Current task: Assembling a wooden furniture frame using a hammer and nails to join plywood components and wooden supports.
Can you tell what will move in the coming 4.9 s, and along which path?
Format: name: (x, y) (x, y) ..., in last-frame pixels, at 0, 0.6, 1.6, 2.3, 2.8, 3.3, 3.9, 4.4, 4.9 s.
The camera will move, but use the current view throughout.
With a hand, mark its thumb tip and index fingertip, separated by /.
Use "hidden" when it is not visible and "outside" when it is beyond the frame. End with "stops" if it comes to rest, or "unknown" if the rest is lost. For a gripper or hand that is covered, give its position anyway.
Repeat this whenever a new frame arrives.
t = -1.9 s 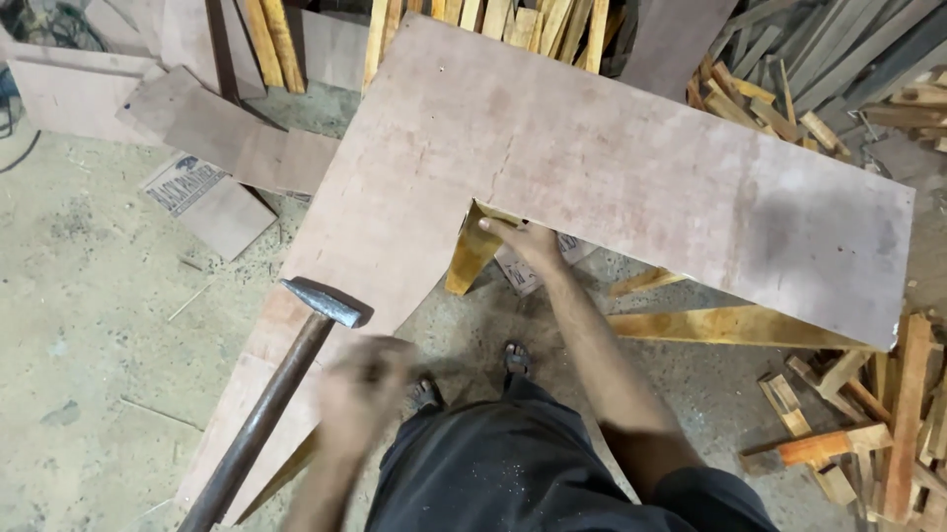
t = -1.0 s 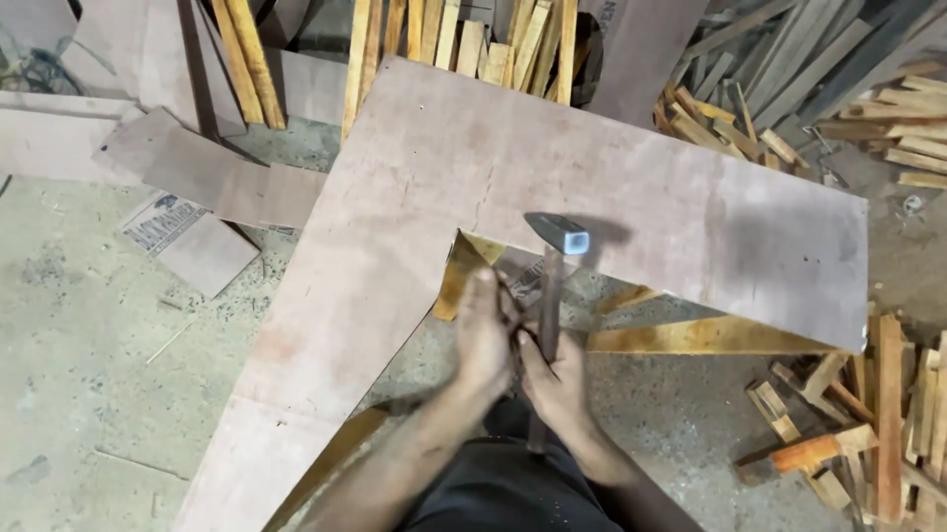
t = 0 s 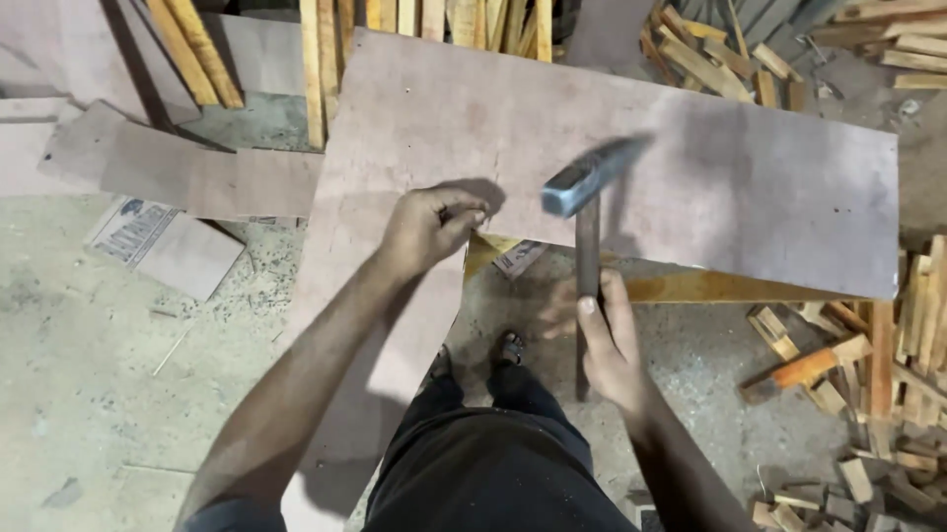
hammer with wooden handle: (587, 259) (578, 258) (634, 235) (634, 235) (634, 235) (622, 230) (557, 247) (651, 226) (542, 223)
left hand: (483, 217)/(490, 212) (489, 222)/(490, 213) (469, 279)/(445, 222) (454, 279)/(430, 245) (455, 278)/(433, 249) (457, 277)/(434, 252) (457, 279)/(434, 256) (454, 282)/(427, 253) (449, 279)/(426, 251)
right hand: (583, 300)/(568, 290) (590, 304)/(569, 324) (549, 284)/(565, 264) (485, 254)/(496, 229) (486, 255)/(495, 231) (633, 280)/(646, 262) (605, 298)/(591, 327) (592, 293)/(576, 313) (564, 281)/(555, 308)

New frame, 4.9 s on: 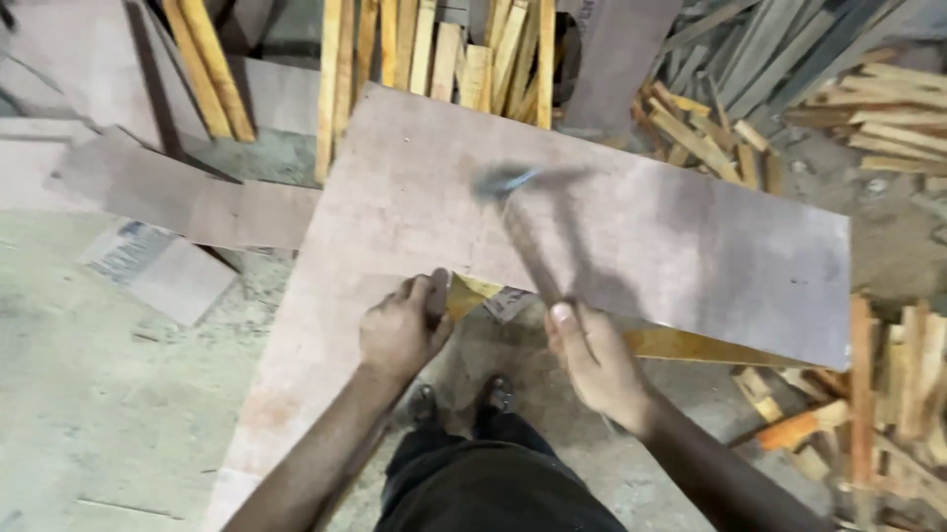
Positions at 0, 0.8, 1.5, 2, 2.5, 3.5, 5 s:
hammer with wooden handle: (536, 263) (569, 309) (567, 309) (562, 330) (573, 336) (806, 346) (552, 289)
handful of nails: hidden (511, 339) (489, 293) (474, 261) (445, 238) (435, 237) hidden
left hand: (446, 313)/(425, 285) (498, 311)/(521, 321) (500, 260)/(507, 251) (501, 264)/(505, 258) (465, 239)/(481, 238) (454, 235)/(466, 239) (480, 256)/(487, 247)
right hand: (556, 318)/(546, 344) (530, 358)/(533, 356) (587, 348)/(562, 362) (590, 361)/(579, 392) (589, 357)/(599, 345) (640, 360)/(600, 358) (568, 329)/(548, 339)

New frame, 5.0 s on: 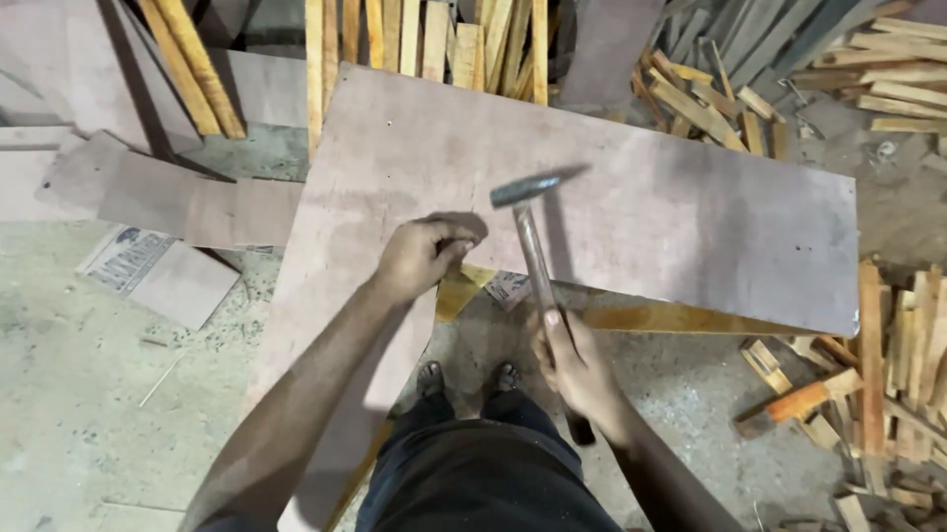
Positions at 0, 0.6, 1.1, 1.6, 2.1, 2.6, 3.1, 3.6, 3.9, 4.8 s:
hammer with wooden handle: (539, 278) (579, 284) (546, 289) (678, 251) (534, 288) (536, 271) (554, 284) (566, 269) (547, 284) (529, 283)
handful of nails: hidden hidden (419, 224) (412, 214) (499, 298) hidden hidden hidden (443, 222) (504, 299)
left hand: (465, 245)/(472, 236) (475, 249)/(480, 243) (440, 218)/(446, 221) (433, 216)/(441, 215) (489, 274)/(506, 276) (492, 292)/(506, 293) (483, 243)/(491, 235) (483, 245)/(489, 239) (467, 211)/(465, 231) (494, 270)/(516, 265)
right hand: (553, 318)/(535, 328) (573, 342)/(561, 366) (579, 328)/(574, 350) (561, 323)/(553, 350) (510, 329)/(507, 327) (521, 318)/(514, 321) (567, 339)/(544, 358) (588, 324)/(572, 340) (571, 334)/(560, 361) (508, 329)/(509, 323)

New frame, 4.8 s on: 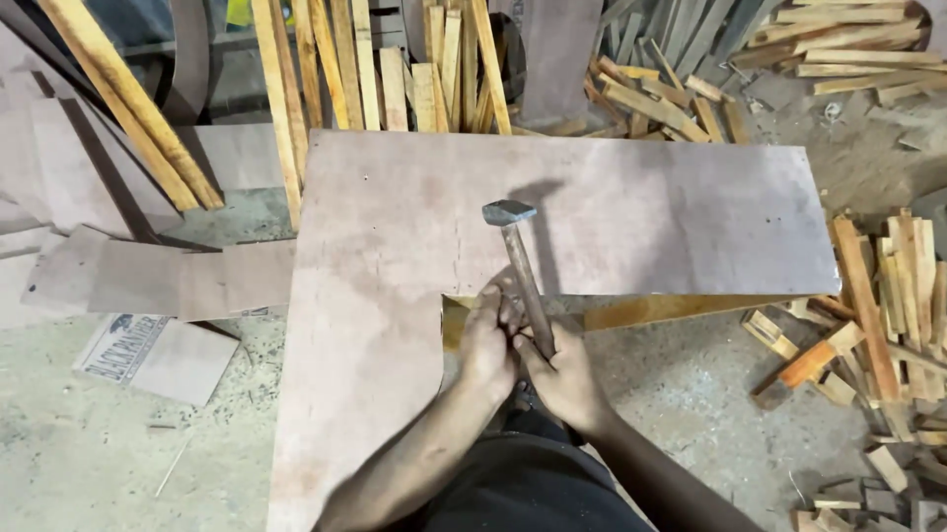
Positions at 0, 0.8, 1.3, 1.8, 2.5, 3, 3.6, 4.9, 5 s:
hammer with wooden handle: (528, 293) (524, 259) (530, 308) (662, 216) (622, 269) (533, 273) (516, 273) (615, 279) (527, 312)
handful of nails: (507, 313) (464, 284) (438, 267) (418, 259) (408, 252) (493, 304) (412, 263) (400, 259) (398, 262)
left hand: (492, 287)/(512, 278) (463, 265)/(471, 273) (467, 264)/(468, 253) (446, 256)/(453, 250) (431, 245)/(436, 249) (474, 273)/(495, 271) (436, 263)/(450, 253) (418, 252)/(425, 252) (417, 255)/(426, 254)
right hand: (517, 341)/(517, 335) (524, 307)/(513, 315) (559, 339)/(550, 368) (621, 295)/(600, 333) (572, 337)/(568, 344) (512, 322)/(512, 324) (528, 310)/(512, 327) (596, 340)/(571, 352) (538, 333)/(544, 369)

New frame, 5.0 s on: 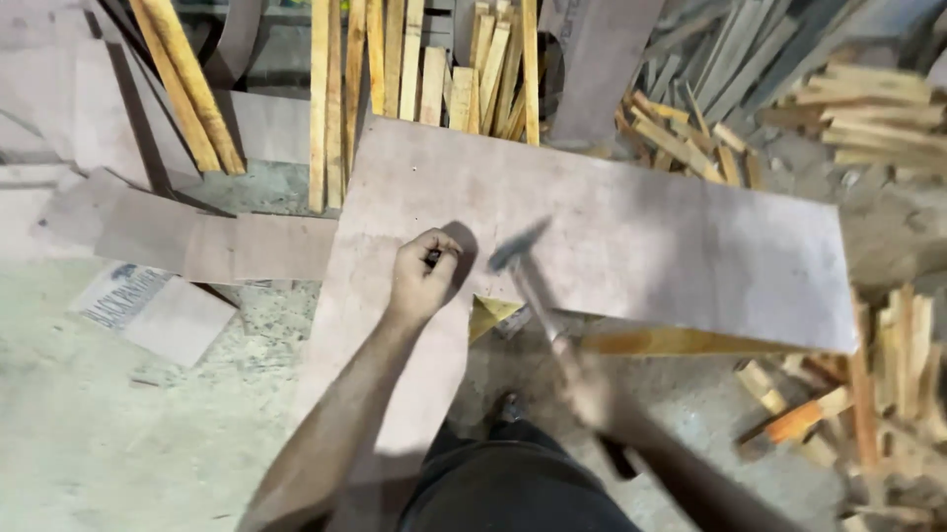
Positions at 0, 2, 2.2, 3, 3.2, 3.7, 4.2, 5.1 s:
hammer with wooden handle: (550, 325) hidden hidden hidden hidden (624, 378) stops
L-shaped plywood frame with wooden legs: (485, 263) (393, 255) (384, 262) (507, 435) (521, 459) (539, 445) (539, 444) (558, 447)
left hand: (451, 254)/(460, 254) (400, 359)/(401, 354) (396, 359)/(413, 364) (521, 512)/(549, 517) (535, 526)/outside (538, 503)/(556, 522) (532, 496)/(547, 512) (528, 492)/(526, 496)

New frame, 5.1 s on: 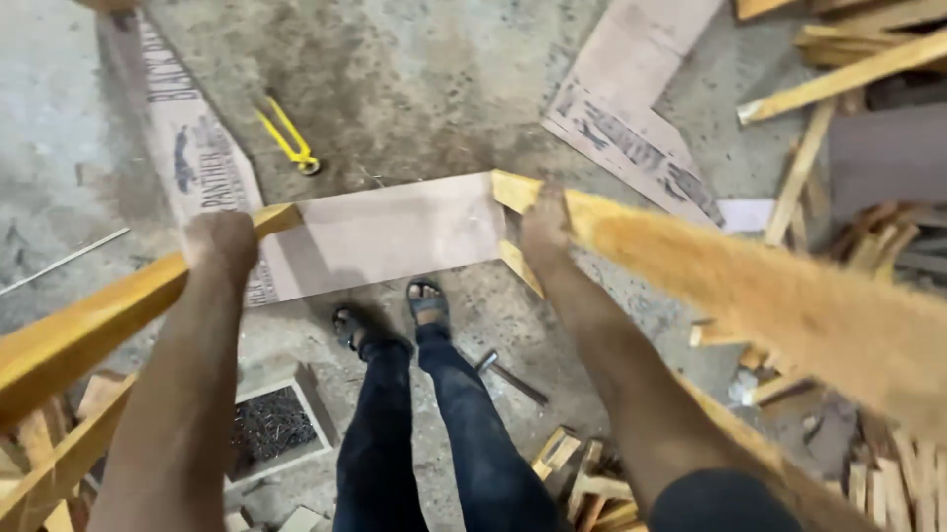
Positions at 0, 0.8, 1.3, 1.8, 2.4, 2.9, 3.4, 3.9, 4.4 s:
L-shaped plywood frame with wooden legs: (355, 259) (331, 104) stops
L-shaped printed plywood panel: (621, 103) (621, 103) outside outside outside outside outside outside outside
right hand: (535, 225)/(538, 202) (746, 279)/(747, 271) (756, 59)/(780, 38) (719, 69)/(712, 86) outside outside unknown

